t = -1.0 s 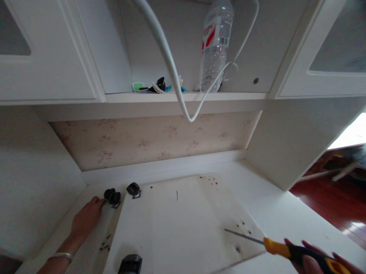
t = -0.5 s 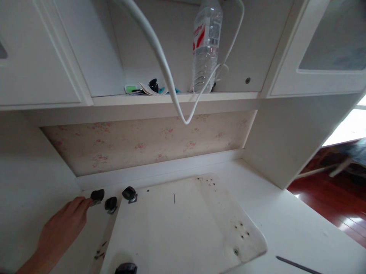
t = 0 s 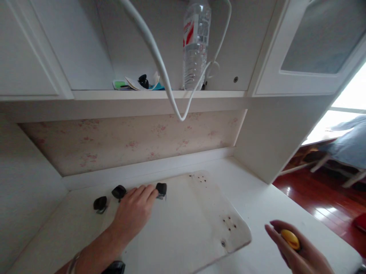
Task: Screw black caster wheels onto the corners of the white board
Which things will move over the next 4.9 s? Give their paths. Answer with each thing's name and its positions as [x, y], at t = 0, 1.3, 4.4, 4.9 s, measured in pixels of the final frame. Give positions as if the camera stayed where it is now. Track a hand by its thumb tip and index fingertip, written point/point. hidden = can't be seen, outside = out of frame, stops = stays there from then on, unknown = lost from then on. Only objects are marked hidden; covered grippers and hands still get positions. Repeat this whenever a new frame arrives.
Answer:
yellow and black screwdriver: [289, 238] [234, 191] [213, 182] [209, 182]
black caster wheel: [161, 190] [201, 173] [188, 186] [188, 186]
left hand: [148, 198]/[157, 194] [204, 183]/[201, 178] unknown
right hand: [270, 231]/[275, 227] [227, 189]/[228, 189] [214, 166]/[218, 173] [211, 167]/[215, 174]

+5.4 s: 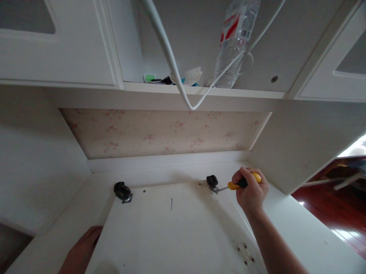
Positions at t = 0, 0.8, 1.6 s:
yellow and black screwdriver: [236, 184] [242, 182] [249, 201]
left hand: [102, 247]/[109, 238] [98, 239]/[104, 232] unknown
right hand: [242, 169]/[245, 175] [255, 165]/[259, 172] [261, 192]/[267, 186]

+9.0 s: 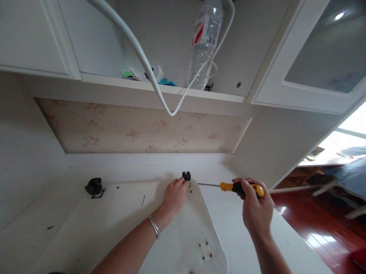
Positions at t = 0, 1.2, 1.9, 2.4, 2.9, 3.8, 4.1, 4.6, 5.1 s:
yellow and black screwdriver: [230, 186] [213, 184] [209, 181] [198, 177] [196, 175] stops
black caster wheel: [186, 177] [189, 183] stops
left hand: [185, 187]/[189, 186] [186, 194]/[187, 197] [185, 195]/[189, 197] [188, 198]/[189, 203] stops
right hand: [243, 179]/[243, 181] [219, 173]/[219, 174] [211, 169]/[213, 171] [197, 165]/[198, 163] [195, 164]/[194, 159] [194, 166]/[194, 160] [192, 166]/[194, 160] [191, 166]/[192, 160] [192, 167]/[195, 162]

